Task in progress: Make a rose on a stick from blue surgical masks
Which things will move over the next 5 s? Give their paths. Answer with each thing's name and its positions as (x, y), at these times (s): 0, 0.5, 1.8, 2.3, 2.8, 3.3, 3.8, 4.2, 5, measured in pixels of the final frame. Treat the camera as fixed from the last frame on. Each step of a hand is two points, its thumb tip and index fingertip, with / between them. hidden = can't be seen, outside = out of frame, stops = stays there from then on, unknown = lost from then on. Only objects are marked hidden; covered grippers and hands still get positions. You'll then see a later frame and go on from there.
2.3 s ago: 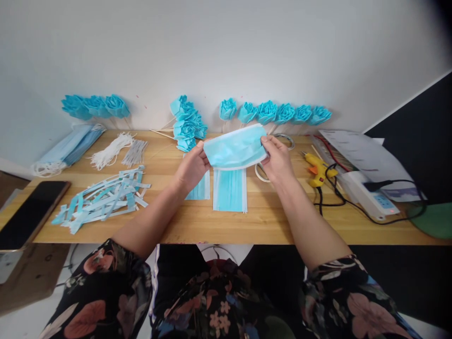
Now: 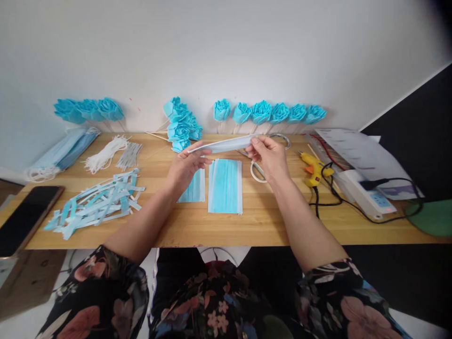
blue surgical mask with trimmed ends: (225, 145) (236, 151) (217, 162) (218, 161) (217, 162) (217, 162) (219, 163) (218, 163) (219, 168)
left hand: (204, 150)/(205, 149) (220, 161)/(202, 177) (218, 161)/(216, 165) (216, 159)/(213, 165) (217, 160)/(214, 166) (217, 160)/(214, 167) (216, 160)/(212, 167) (215, 157)/(214, 169) (221, 166)/(218, 168)
right hand: (249, 137)/(250, 144) (268, 128)/(267, 143) (224, 159)/(232, 168) (226, 158)/(233, 166) (224, 160)/(228, 166) (224, 161)/(227, 165) (229, 158)/(229, 161) (224, 162)/(226, 164) (220, 168)/(221, 166)

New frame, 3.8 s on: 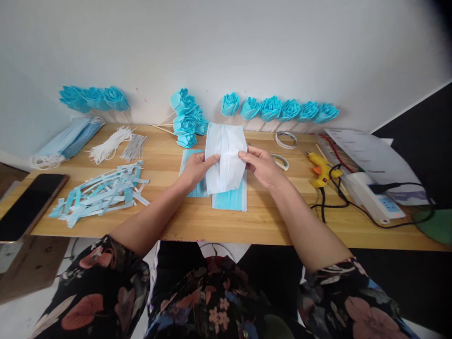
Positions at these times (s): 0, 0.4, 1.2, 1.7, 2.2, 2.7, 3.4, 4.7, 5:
blue surgical mask with trimmed ends: (225, 158) (225, 158) (225, 163) (227, 161) (228, 162) (230, 163) (233, 160) (218, 164) (218, 154)
left hand: (222, 155)/(218, 162) (222, 152)/(220, 165) (228, 162)/(224, 164) (223, 157)/(218, 165) (226, 159)/(222, 164) (226, 157)/(218, 169) (229, 158)/(225, 166) (220, 149)/(225, 156) (220, 155)/(220, 149)
right hand: (237, 153)/(236, 157) (232, 158)/(232, 160) (227, 163)/(227, 162) (232, 159)/(231, 160) (229, 161)/(229, 161) (229, 161)/(229, 159) (233, 156)/(233, 155) (224, 173)/(218, 167) (245, 179)/(226, 147)

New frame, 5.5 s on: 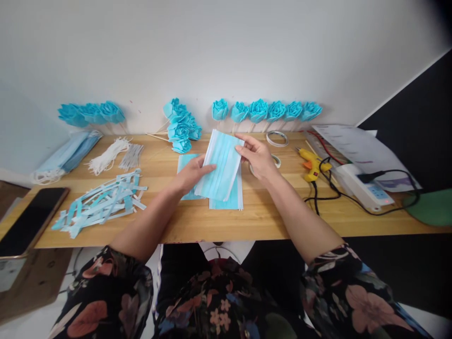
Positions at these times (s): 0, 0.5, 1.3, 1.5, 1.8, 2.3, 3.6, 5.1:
blue surgical mask with trimmed ends: (220, 166) (185, 178) (178, 179) (173, 175) (160, 161) (173, 160) (176, 168) (180, 179)
thin stack of trimmed blue masks: (186, 169) (186, 169) (186, 169) (185, 179) (183, 155) (187, 157) (183, 166) (180, 179)
left hand: (219, 165)/(222, 156) (180, 164)/(177, 141) (184, 168)/(174, 146) (186, 163)/(185, 157) (182, 152)/(182, 146) (189, 161)/(186, 154) (180, 168)/(177, 153) (137, 145)/(126, 150)
right hand: (234, 145)/(233, 135) (199, 150)/(197, 141) (196, 161)/(198, 158) (194, 152)/(197, 147) (193, 155)/(190, 144) (199, 162)/(199, 155) (217, 144)/(214, 138) (229, 135)/(225, 134)

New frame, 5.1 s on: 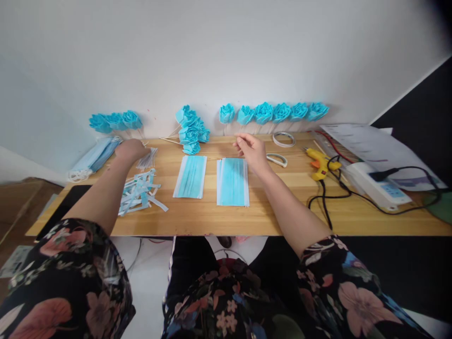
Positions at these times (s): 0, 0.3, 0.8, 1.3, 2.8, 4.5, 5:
blue surgical mask with trimmed ends: (232, 182) (232, 182) (231, 182) (231, 176) (254, 155) (226, 164) (225, 163)
left hand: (152, 148)/(143, 152) (188, 157)/(186, 155) (201, 170)/(203, 166) (228, 159)/(223, 146) (216, 163)/(216, 150) (224, 154)/(223, 163) (215, 148)/(217, 158)
right hand: (236, 136)/(232, 136) (237, 142)/(233, 141) (234, 170)/(231, 159) (237, 159)/(230, 144) (260, 132)/(251, 140) (239, 142)/(242, 159) (242, 141)/(244, 159)

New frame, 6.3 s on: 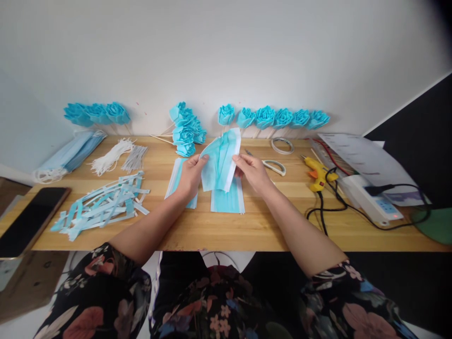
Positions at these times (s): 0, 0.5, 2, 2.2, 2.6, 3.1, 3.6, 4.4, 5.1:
blue surgical mask with trimmed ends: (221, 161) (226, 148) (234, 175) (238, 170) (234, 155) (231, 156) (230, 157) (236, 163) (230, 159)
left hand: (211, 154)/(208, 164) (220, 159)/(215, 170) (234, 191)/(227, 193) (233, 188)/(223, 193) (216, 156)/(211, 167) unknown
right hand: (233, 155)/(236, 170) (233, 155)/(237, 169) (241, 149)/(238, 155) (250, 142)/(246, 150) (257, 140)/(254, 145) (257, 140)/(255, 149) (259, 139)/(260, 152) (296, 128)/(280, 133) (246, 151)/(252, 161)

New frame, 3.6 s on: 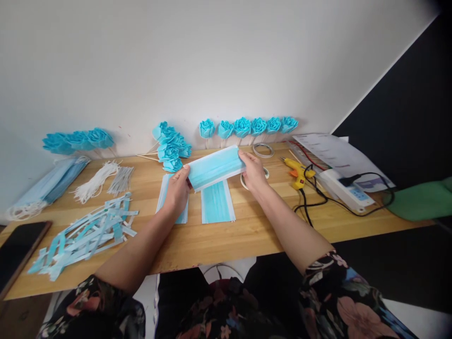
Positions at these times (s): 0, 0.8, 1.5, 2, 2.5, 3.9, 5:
blue surgical mask with trimmed ends: (215, 168) (220, 172) (214, 169) (208, 165) (211, 195) (217, 184) (206, 166)
right hand: (238, 149)/(241, 160) (269, 135)/(257, 140) (228, 161)/(235, 169) (224, 164)/(222, 163) (223, 174)/(222, 184) (218, 169)/(219, 169) (216, 171)/(226, 180)

